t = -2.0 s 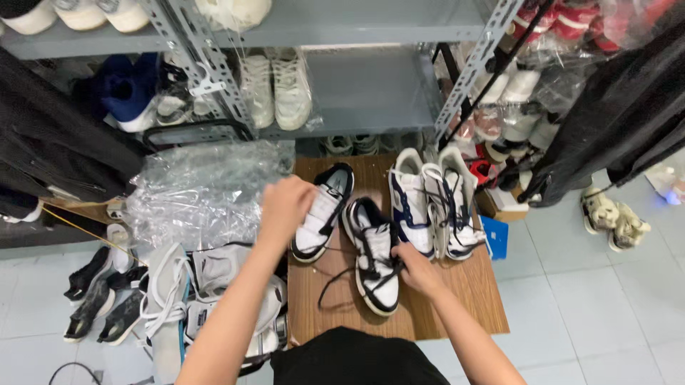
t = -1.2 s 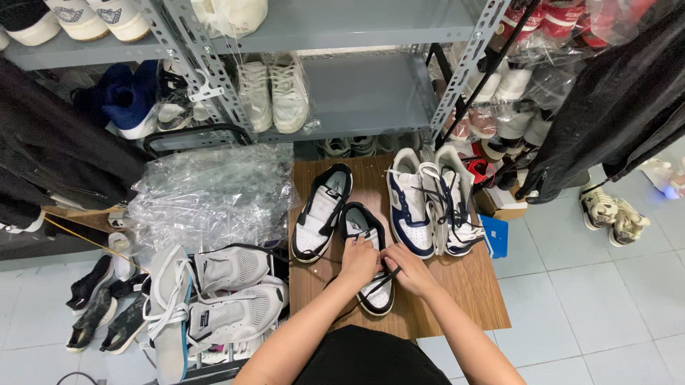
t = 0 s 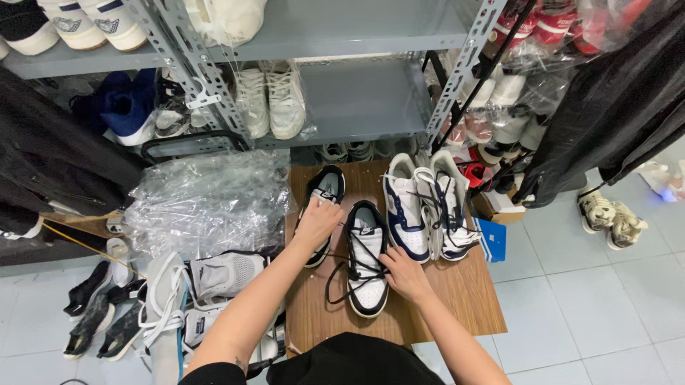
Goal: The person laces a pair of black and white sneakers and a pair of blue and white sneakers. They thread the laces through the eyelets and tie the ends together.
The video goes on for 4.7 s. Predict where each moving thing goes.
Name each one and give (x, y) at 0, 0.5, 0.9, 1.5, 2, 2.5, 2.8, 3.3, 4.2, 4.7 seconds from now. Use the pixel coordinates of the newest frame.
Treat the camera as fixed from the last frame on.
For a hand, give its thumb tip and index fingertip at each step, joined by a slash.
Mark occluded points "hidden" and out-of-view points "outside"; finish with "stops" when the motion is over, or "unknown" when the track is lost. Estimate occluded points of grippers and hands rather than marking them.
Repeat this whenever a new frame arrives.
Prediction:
black shoelace: (351, 260) (338, 235) (308, 234) (357, 265) (355, 255) (387, 266) (397, 264) (343, 265) (346, 259) (330, 283)
left hand: (332, 214)/(332, 213) (260, 183)/(261, 188) (171, 183)/(176, 183) (352, 256)/(348, 250) (341, 234)/(333, 236) (357, 249)/(356, 238) (343, 267)/(340, 262) (308, 256)/(290, 254) (306, 251)/(315, 229) (350, 271)/(348, 255)
right hand: (389, 275)/(383, 260) (393, 276)/(387, 264) (394, 274)/(391, 264) (385, 271)/(384, 266) (377, 273)/(386, 268) (426, 234)/(424, 239) (505, 214)/(501, 207) (382, 276)/(379, 264) (392, 277)/(382, 285) (341, 293)/(333, 287)

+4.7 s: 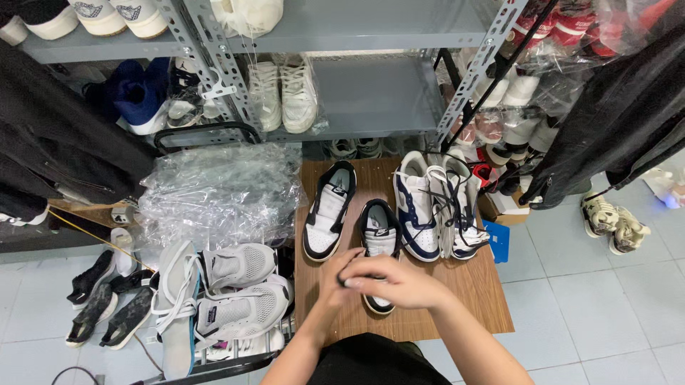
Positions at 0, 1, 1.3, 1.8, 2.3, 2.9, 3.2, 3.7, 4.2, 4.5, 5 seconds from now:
left hand: (361, 268)/(359, 251) (357, 268)/(341, 262) (360, 268)/(343, 264) (363, 273)/(350, 275) (362, 269)/(350, 269) (361, 270)/(349, 275) (361, 269)/(352, 274) (361, 268)/(350, 277) (359, 269)/(352, 274) (359, 275)/(357, 276) (360, 270)/(356, 269)
right hand: (357, 288)/(349, 282) (374, 280)/(377, 275) (376, 285)/(381, 282) (377, 276)/(375, 269) stops

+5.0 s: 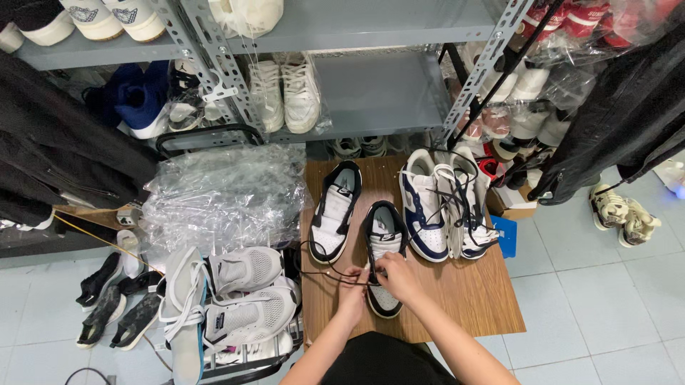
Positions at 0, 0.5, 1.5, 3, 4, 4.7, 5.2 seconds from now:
black and white sneaker: (384, 258) (384, 256) (380, 255) (397, 257) stops
black shoelace: (345, 278) (353, 271) (380, 268) (435, 269) (402, 267) (427, 264) (398, 271)
left hand: (366, 268)/(362, 267) (372, 264)/(365, 263) (361, 259)/(351, 253) (404, 275)/(385, 256) (230, 235)/(236, 240) (406, 255)/(411, 268) (357, 280)/(362, 289)
right hand: (379, 275)/(379, 268) (381, 270)/(383, 267) (674, 301)/(669, 305) (499, 263)/(506, 274) (498, 276)/(506, 287) (501, 261)/(500, 257) (442, 261)/(437, 251)

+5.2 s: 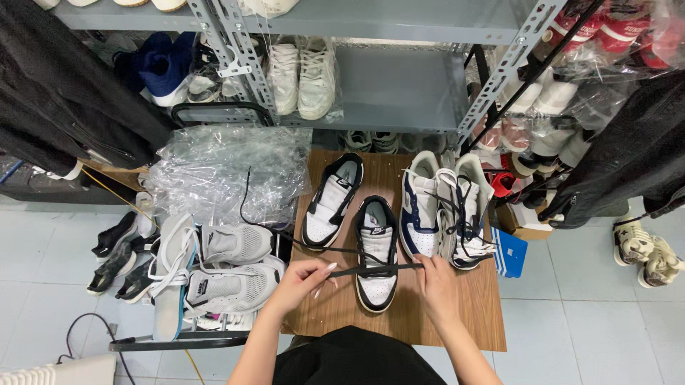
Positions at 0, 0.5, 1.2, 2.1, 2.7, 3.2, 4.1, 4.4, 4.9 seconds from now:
black shoelace: (372, 268) (367, 274) (374, 271) (389, 270) (367, 256) (315, 231) (361, 255) (360, 257) (370, 264)
left hand: (328, 270)/(333, 280) (312, 289)/(316, 297) (348, 267)/(348, 258) (391, 262)/(391, 258) (322, 229)/(326, 227) (143, 196)/(142, 197) (330, 250)/(321, 228) (338, 269)/(335, 242) (332, 240)/(322, 227)
right hand: (420, 266)/(417, 255) (412, 265)/(413, 257) (405, 255)/(410, 257) (400, 258)/(404, 251) (398, 261)/(395, 249) (392, 257)/(389, 251) (383, 262)/(383, 255) (376, 262)/(377, 250) (402, 231)/(400, 233)

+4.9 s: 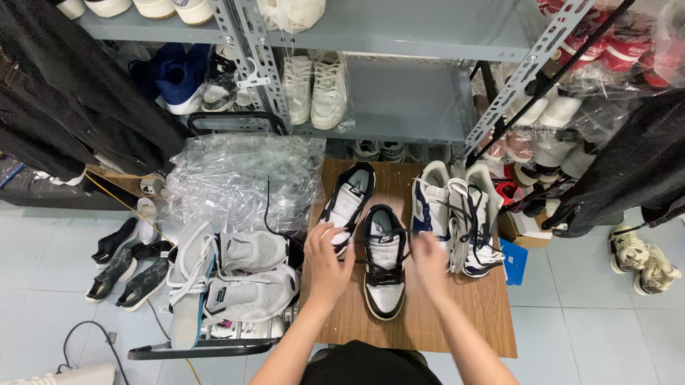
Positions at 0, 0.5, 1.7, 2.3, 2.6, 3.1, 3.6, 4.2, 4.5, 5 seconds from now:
black shoelace: (387, 272) (399, 262) (386, 258) (350, 276) (329, 303) (358, 305) (354, 302) (362, 294) (371, 288) (402, 272)
left hand: (352, 248)/(342, 235) (345, 263)/(341, 258) (348, 256)/(349, 244) (366, 273)/(367, 271) (364, 272)/(363, 262) (366, 264)/(363, 262) (366, 266)/(361, 265) (373, 261)/(365, 259) (374, 262)/(365, 257) (376, 264)/(372, 258)
right hand: (419, 240)/(416, 242) (474, 232)/(473, 224) (418, 262)/(404, 274) (362, 289)/(360, 291) (348, 293)/(343, 291) (390, 263)/(389, 259) (383, 268)/(381, 261) (382, 265)/(381, 262) (397, 264)/(400, 261) (571, 233)/(572, 231)

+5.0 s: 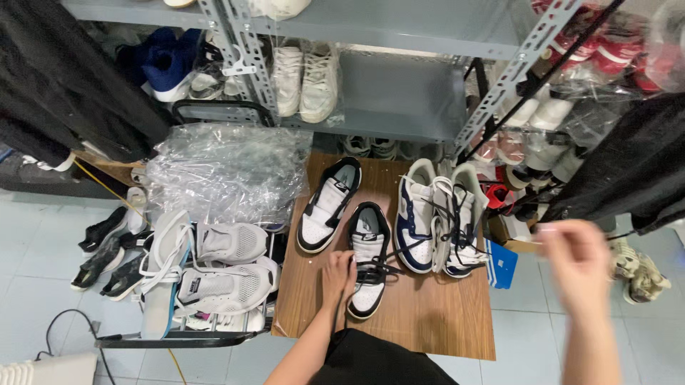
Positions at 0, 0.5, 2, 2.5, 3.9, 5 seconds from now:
black shoelace: (375, 267) (338, 279) (373, 269) (371, 268) (367, 261) (391, 261)
left hand: (352, 258)/(348, 253) (355, 254)/(354, 249) (368, 287)/(359, 254) (365, 293)/(355, 254) (231, 215)/(238, 218) (361, 258)/(363, 266)
right hand: (539, 232)/(540, 231) (364, 265)/(363, 251) (390, 272)/(386, 257) (377, 264)/(381, 258) (414, 292)/(419, 305) (430, 269)/(427, 254)

